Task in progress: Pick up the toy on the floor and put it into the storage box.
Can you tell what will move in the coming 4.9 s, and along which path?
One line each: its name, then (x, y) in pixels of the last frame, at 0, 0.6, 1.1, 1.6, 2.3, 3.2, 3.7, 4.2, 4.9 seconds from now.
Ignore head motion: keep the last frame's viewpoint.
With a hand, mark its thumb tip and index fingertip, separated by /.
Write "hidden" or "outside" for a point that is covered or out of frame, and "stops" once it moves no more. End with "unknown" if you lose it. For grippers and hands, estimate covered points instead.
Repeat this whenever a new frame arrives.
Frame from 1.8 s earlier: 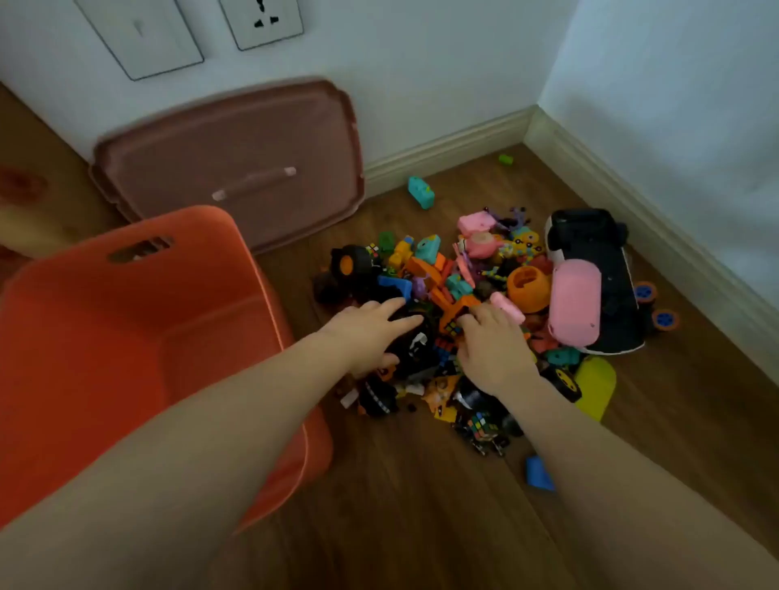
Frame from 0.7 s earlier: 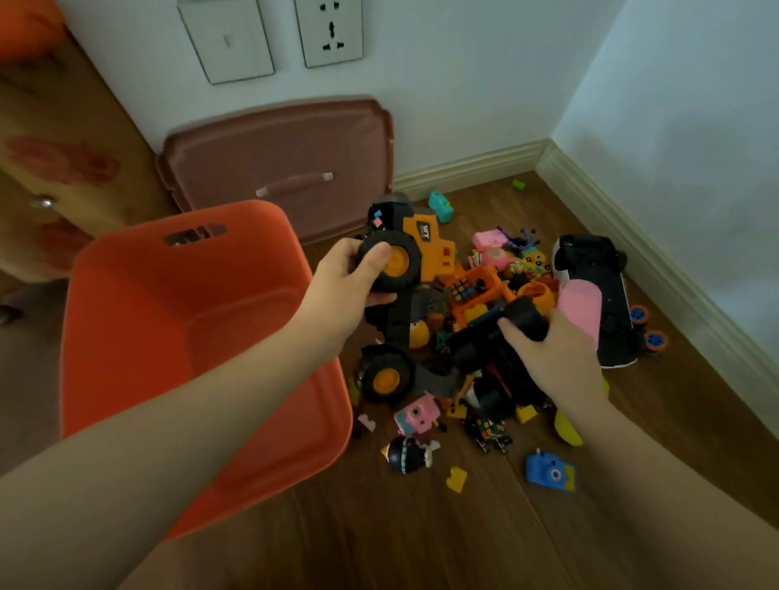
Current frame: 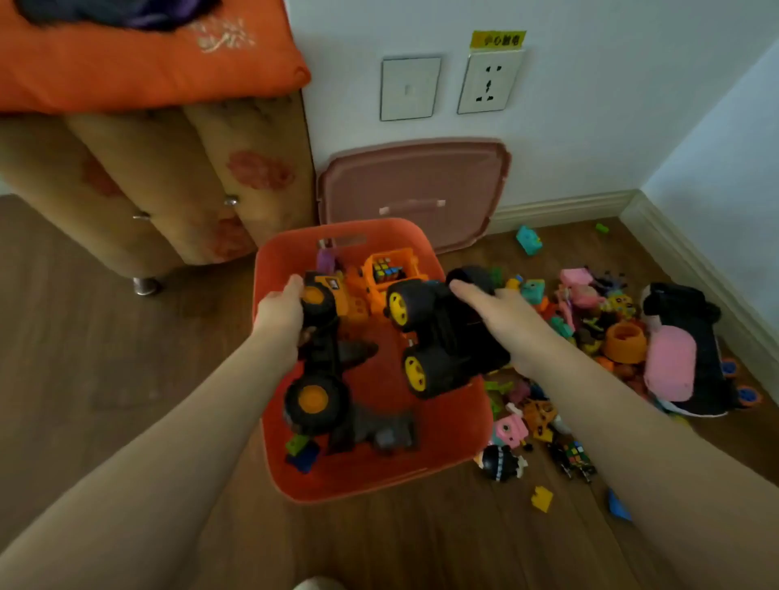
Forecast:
yellow toy loader truck: (326, 353) (343, 377) (337, 364) stops
black toy truck with yellow wheels: (444, 331) (410, 403) (415, 394) stops
pink toy camera: (510, 431) (510, 431) (510, 431) (506, 425) (501, 417) (430, 369) (384, 338) stops
round black striped toy: (499, 462) (499, 462) (499, 462) (499, 462) (508, 449) (420, 399) (366, 368) stops
orange toy figure: (539, 417) (539, 417) (539, 417) (539, 417) (568, 428) (427, 322) (411, 326) stops
left hand: (299, 273)/(307, 290) (337, 341)/(320, 325) (534, 352)/(549, 327) (527, 411)/(522, 372) (511, 466)/(509, 420) (403, 384)/(388, 325) (531, 394)/(549, 373) (524, 460)/(526, 415) (508, 426)/(501, 378)
right hand: (444, 281)/(447, 306) (407, 378)/(406, 345) (571, 403)/(560, 394) (547, 440)/(519, 397) (564, 425)/(568, 416) (425, 332)/(423, 334) (558, 383)/(545, 378) (546, 502)/(541, 423) (539, 465)/(538, 437)

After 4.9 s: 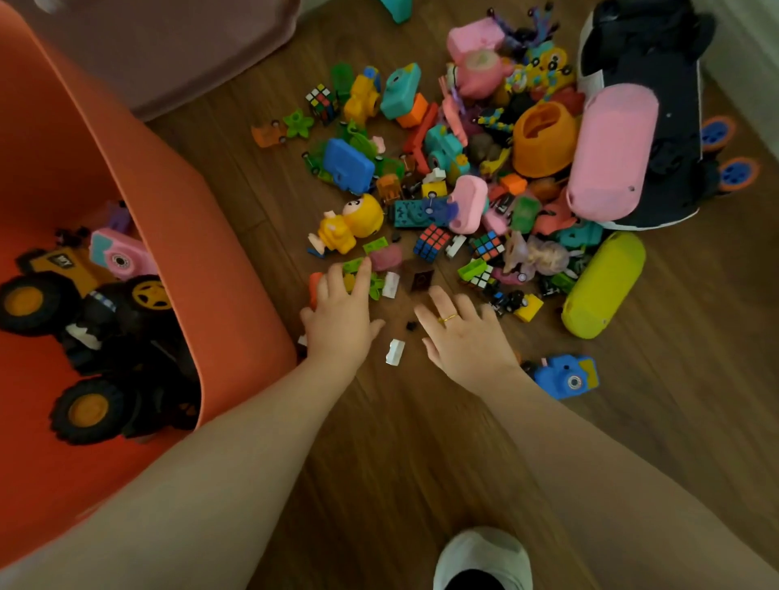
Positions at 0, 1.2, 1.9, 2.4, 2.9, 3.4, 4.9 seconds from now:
orange storage box: (116, 292) (116, 292) (116, 292) (31, 280) (31, 269) stops
small orange cup with yellow block: (316, 290) (134, 325) (36, 394) stops
yellow building blocks: hidden (229, 229) (119, 358) (64, 423) stops
small white brick: (303, 342) (303, 342) (303, 342) (303, 342) (303, 342) (324, 351) outside
green flower and white pieces: (326, 328) (326, 328) (326, 328) (326, 328) (326, 328) (347, 346) outside
left hand: (383, 316)/(364, 253) (104, 289)/(101, 275) (170, 365)/(207, 318) (315, 396)/(328, 346) (282, 375)/(306, 311) (316, 346)/(328, 328) outside
right hand: (435, 350)/(432, 315) (154, 174)/(142, 222) (361, 252)/(341, 262) (411, 341)/(401, 312) (393, 365)/(385, 292) (385, 360)/(374, 325) outside

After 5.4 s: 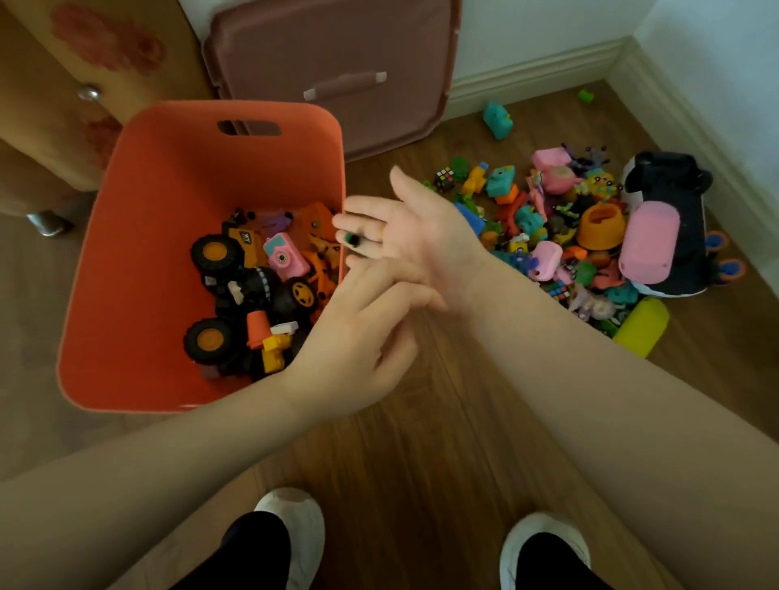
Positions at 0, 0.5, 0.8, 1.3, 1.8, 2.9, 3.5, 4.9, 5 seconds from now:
yellow duck doll: (463, 259) (463, 259) (463, 259) (466, 258) (441, 283) (285, 271) (224, 287) stops
pink charm and green brick: (485, 286) (485, 286) (485, 286) (472, 289) (479, 336) (299, 235) hidden hidden hidden
small blue charm and clear snowflake: hidden hidden hidden hidden hidden (378, 314) hidden (432, 329) (434, 330)
left hand: (404, 310)/(435, 298) (431, 319)/(446, 301) (458, 292)/(456, 263) (454, 281)/(469, 242) (443, 307)/(436, 257) (288, 293)/(248, 238) (446, 306)/(445, 282) (426, 332)/(430, 315) (426, 328)/(430, 318)
right hand: (385, 180)/(343, 213) (496, 258)/(482, 268) (516, 292)/(510, 277) (468, 305)/(457, 271) (489, 351)/(495, 333) (284, 205)/(287, 224) (514, 285)/(503, 295) (533, 374)/(543, 365) (530, 385)/(538, 358)

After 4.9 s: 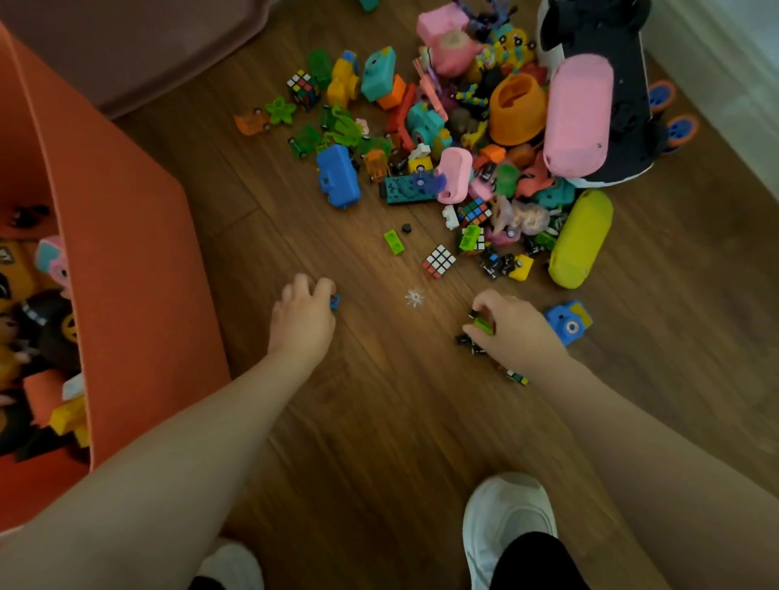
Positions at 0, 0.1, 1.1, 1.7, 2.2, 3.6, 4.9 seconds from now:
small blue charm and clear snowflake: (333, 302) (338, 302) hidden (350, 284) outside hidden hidden
brown block and green piece: (481, 325) (478, 327) (490, 319) (401, 330) outside hidden hidden
mini puzzle cube: (438, 260) (438, 260) (438, 260) (438, 260) (438, 260) (438, 260) (194, 207)
small lime green brick: (394, 241) (394, 241) (394, 241) hidden hidden hidden (119, 204)
left hand: (327, 307)/(329, 284) (326, 302)/(330, 287) (422, 300)/(407, 285) (362, 237)/(365, 283) (8, 321)/(4, 326) (380, 261)/(420, 209) (103, 219)/(104, 215)
right hand: (464, 324)/(475, 309) (463, 338)/(469, 302) (471, 316)/(473, 310) (383, 280)/(377, 286) outside (440, 271)/(440, 221) (157, 150)/(157, 200)

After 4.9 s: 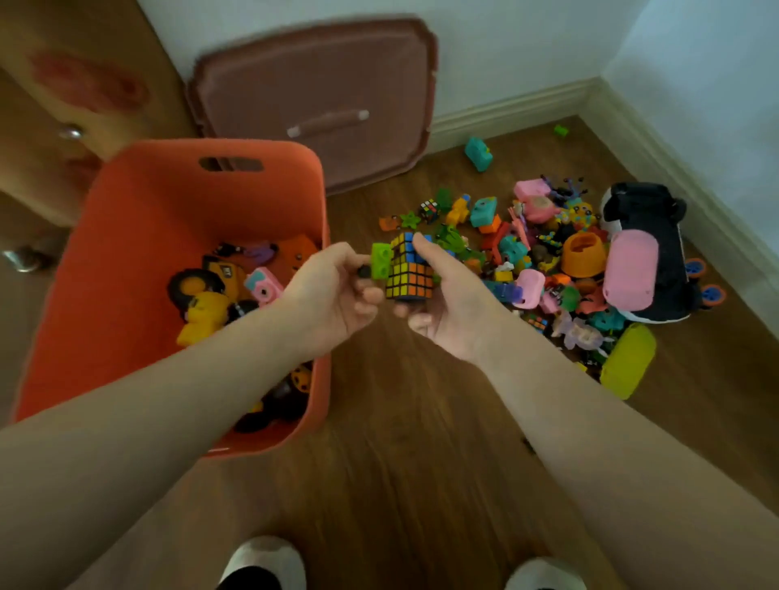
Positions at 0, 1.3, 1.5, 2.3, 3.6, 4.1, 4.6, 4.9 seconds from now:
mini puzzle cube: (409, 270) hidden hidden hidden hidden (226, 296) stops
mini puzzle cube keychain: (563, 468) (563, 468) (557, 463) (591, 422) (265, 309) (276, 351) stops
pink charm and yellow block: (567, 362) (567, 362) (567, 362) (567, 362) (567, 362) (567, 362) (567, 362) (550, 351)
left hand: (364, 266)/(372, 264) (522, 424)/(543, 386) (541, 438)/(547, 379) (518, 425)/(537, 411) (227, 284)/(247, 274) (374, 284)/(395, 265) (512, 308)/(513, 287) (530, 336)/(531, 305)
right hand: (407, 239)/(385, 262) (561, 456)/(563, 421) (555, 481)/(544, 418) (584, 393)/(577, 409) (247, 271)/(245, 275) (452, 273)/(436, 275) (591, 328)/(581, 340) (540, 355)/(555, 325)

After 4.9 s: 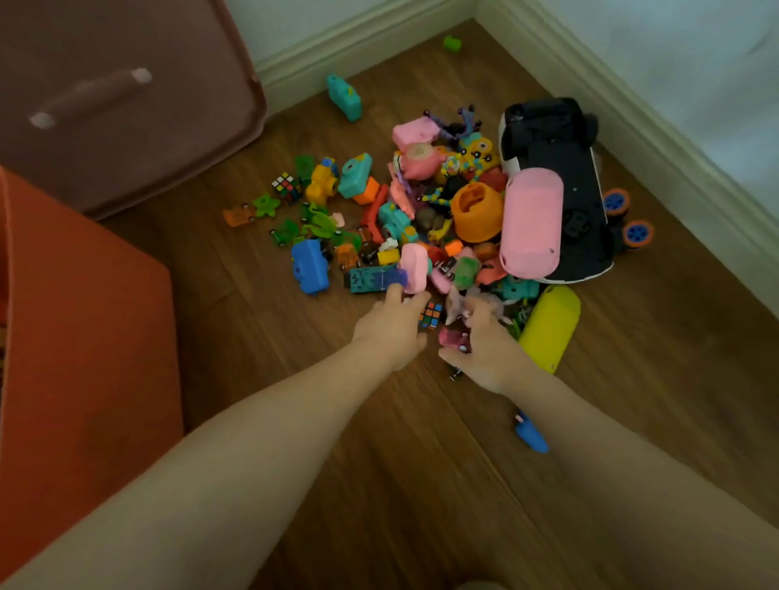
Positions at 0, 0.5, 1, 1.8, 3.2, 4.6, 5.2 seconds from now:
mini puzzle cube with white piece: (431, 315) (413, 333) (392, 354) hidden hidden hidden hidden
pink charm and yellow block: (454, 342) (442, 351) (449, 364) outside hidden hidden hidden
blue toy camera: (531, 432) (531, 432) (531, 432) hidden (540, 425) (508, 318) outside
pale lilac toy figure: (475, 304) (475, 304) (475, 304) (475, 304) (475, 304) (446, 322) outside
left hand: (423, 330)/(425, 288) (410, 358)/(409, 331) (400, 338)/(406, 353) outside (434, 391)/(445, 359) (436, 326)/(459, 334) outside
right hand: (440, 350)/(460, 306) (436, 372)/(446, 330) (433, 348)/(434, 349) outside (532, 446)/(535, 393) (498, 292)/(498, 306) outside

